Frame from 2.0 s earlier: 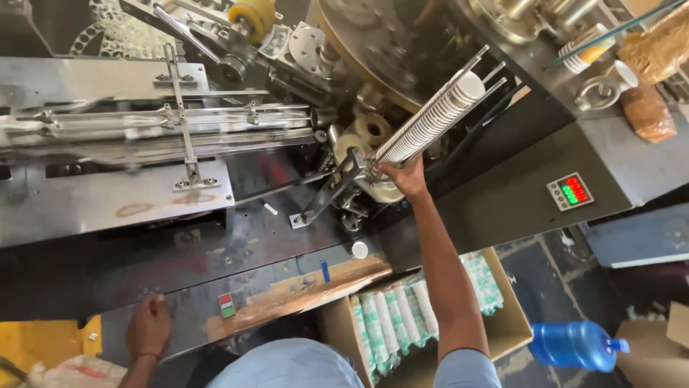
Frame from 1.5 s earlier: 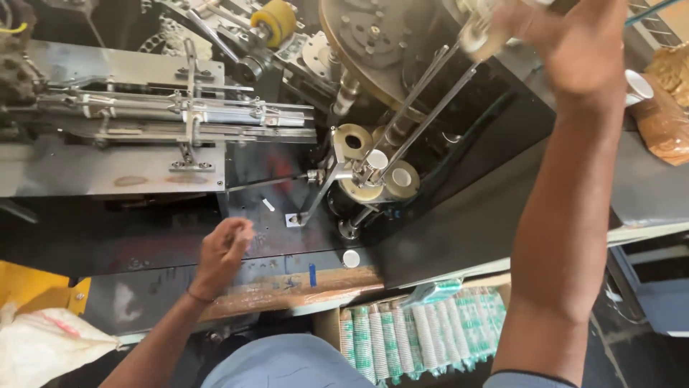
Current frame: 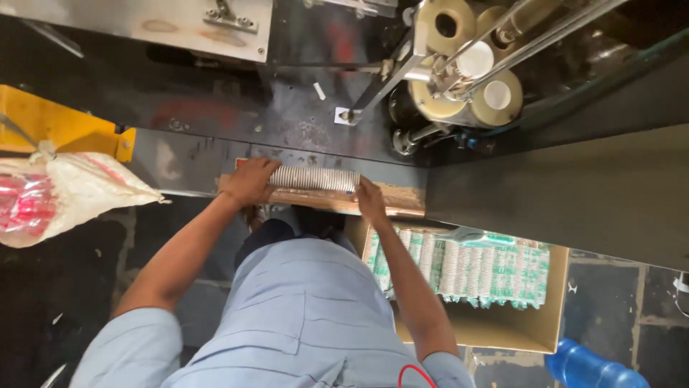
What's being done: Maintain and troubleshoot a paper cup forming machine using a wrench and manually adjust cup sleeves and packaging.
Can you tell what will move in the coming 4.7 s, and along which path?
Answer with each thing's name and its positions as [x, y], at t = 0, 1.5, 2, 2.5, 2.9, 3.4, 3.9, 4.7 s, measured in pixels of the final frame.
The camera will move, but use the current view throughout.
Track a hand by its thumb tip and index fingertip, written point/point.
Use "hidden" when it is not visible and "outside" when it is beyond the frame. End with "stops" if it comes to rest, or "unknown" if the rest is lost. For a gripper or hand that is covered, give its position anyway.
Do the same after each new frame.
long stack of paper cups: [310, 178] [310, 175] [358, 198] [346, 206] [346, 206] [346, 206] [346, 206] [345, 223]
clear plastic sleeve with green print: hidden hidden [501, 250] [587, 305] [410, 302] [342, 280] [318, 276] [326, 212]
left hand: [267, 188]/[275, 165] [331, 196]/[350, 172] [347, 220]/[358, 192] [510, 266]/[513, 260] [432, 307]/[456, 283] [342, 265]/[349, 261] [323, 244]/[326, 241] [319, 223]/[320, 208]
right hand: [358, 186]/[354, 174] [416, 231]/[419, 228] [478, 257]/[479, 268] [546, 323]/[551, 317] [412, 300]/[410, 288] [345, 273]/[347, 281] [313, 309]/[315, 311] [380, 226]/[373, 211]

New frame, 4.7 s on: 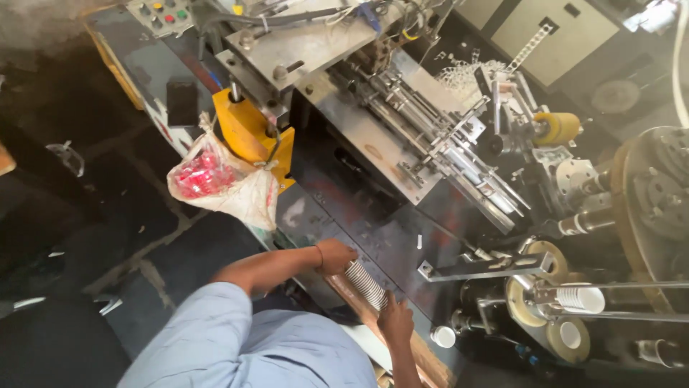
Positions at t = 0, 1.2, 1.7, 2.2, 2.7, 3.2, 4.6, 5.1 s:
long stack of paper cups: [365, 283] [354, 271] [316, 288] [358, 294] [326, 299] [366, 298] [288, 280] outside
clear plastic sleeve with green print: [353, 265] [349, 275] [307, 288] [354, 296] [327, 300] [368, 300] [286, 280] outside
left hand: [345, 269]/[352, 258] [355, 257]/[354, 262] [360, 262]/[361, 259] [357, 316]/[362, 282] [316, 304]/[318, 297] [338, 237]/[344, 238] [286, 273]/[287, 273] [329, 296]/[344, 281]
right hand: [388, 307]/[388, 290] [369, 277]/[364, 273] [380, 275]/[374, 277] [362, 304]/[365, 300] [336, 310]/[340, 306] [343, 264]/[335, 264] [274, 291]/[307, 264] outside

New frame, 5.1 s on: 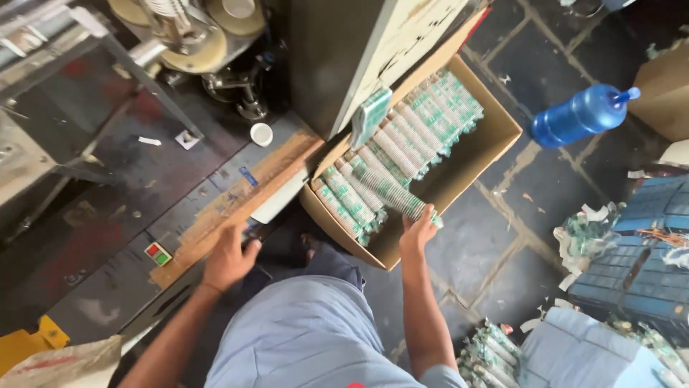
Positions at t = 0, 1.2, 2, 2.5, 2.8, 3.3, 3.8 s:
long stack of paper cups: [394, 195] [368, 192] hidden hidden hidden hidden hidden
clear plastic sleeve with green print: [396, 196] [368, 192] hidden hidden hidden hidden hidden
short stack of paper cups: [261, 134] [261, 134] [262, 150] [178, 283] [167, 290] [150, 294] [151, 272]
medium stack of paper cups: [167, 6] [167, 6] [167, 6] [167, 6] outside outside outside
left hand: [255, 246]/[242, 226] [248, 246]/[219, 218] [234, 255]/[204, 239] [194, 278]/[186, 263] [171, 288]/[175, 270] [142, 289]/[161, 268] [128, 269]/[164, 243]
right hand: [429, 209]/[427, 211] [393, 195]/[396, 212] [265, 166]/[262, 152] [194, 242]/[175, 231] [184, 24]/outside [201, 35]/[185, 8] outside

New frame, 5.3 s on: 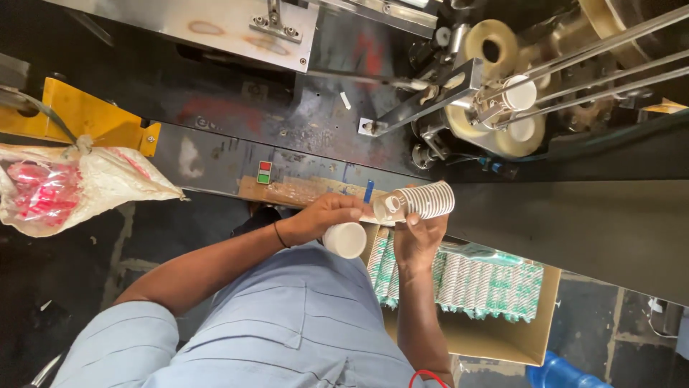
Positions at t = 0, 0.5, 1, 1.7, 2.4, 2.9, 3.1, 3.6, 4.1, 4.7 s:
short stack of paper cups: [344, 238] [338, 220] hidden hidden hidden hidden hidden hidden hidden hidden
medium stack of paper cups: [418, 202] [415, 205] [357, 193] [333, 202] stops
single brown printed paper cup: [388, 207] [344, 187] [345, 164] [338, 192] [364, 210] [352, 220] [355, 215] [350, 220] [344, 222] [322, 203]
left hand: [358, 215]/[367, 219] [343, 193]/[347, 179] [346, 173]/[339, 150] [334, 208]/[333, 180] [342, 199]/[352, 198] [337, 212]/[342, 206] [342, 208]/[347, 203] [335, 210]/[341, 205] [330, 213]/[324, 215] [310, 196]/[321, 198]
right hand: [413, 218]/[437, 182] [411, 218]/[433, 190] [366, 201]/[374, 186] [345, 204]/[340, 201] [379, 218]/[369, 202] [360, 226]/[357, 217] [355, 228]/[354, 223] [350, 235]/[351, 228] [345, 237]/[344, 235] [343, 187]/[347, 179]

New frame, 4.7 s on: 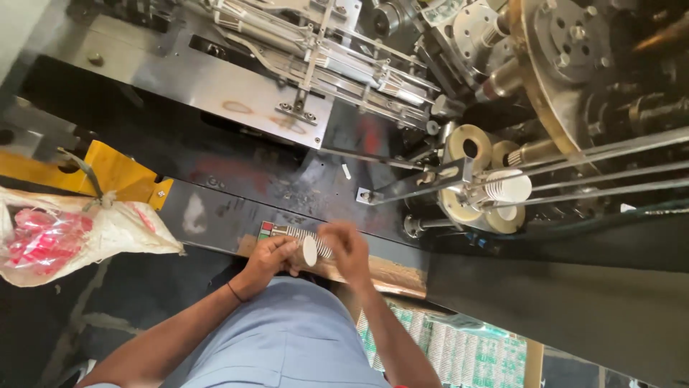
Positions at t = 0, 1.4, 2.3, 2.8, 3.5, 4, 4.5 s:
single brown printed paper cup: [304, 252] [305, 239] [316, 224] [299, 237] hidden hidden hidden
left hand: [292, 245]/[303, 247] [310, 223]/[315, 228] [306, 207]/[313, 216] [287, 239]/[289, 235] [280, 266]/[283, 258] [317, 288]/[325, 294] [243, 298]/[241, 299]
right hand: [324, 237]/[328, 229] [305, 248]/[301, 241] [314, 235]/[317, 225] [307, 235]/[306, 233] [337, 196]/[337, 194] [314, 262]/[317, 253] [254, 304]/[258, 288]

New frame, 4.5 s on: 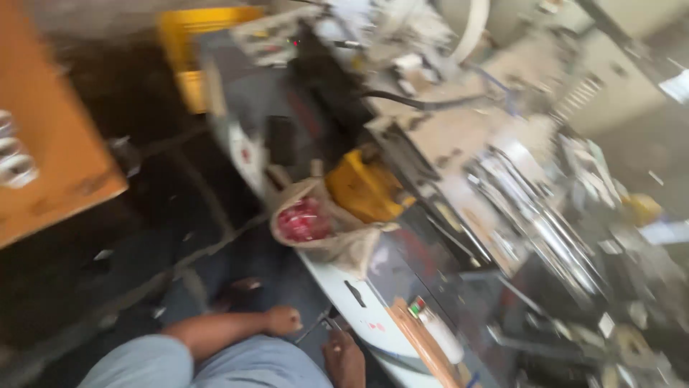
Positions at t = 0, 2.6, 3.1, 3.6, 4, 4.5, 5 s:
blue striped towel: hidden outside outside [533, 364] [490, 351] [482, 357] [506, 345]
left hand: [299, 329]/[294, 328] outside outside [601, 374]/[590, 362] [550, 340]/[545, 337] [540, 349]/[538, 347] [568, 332]/[569, 332]

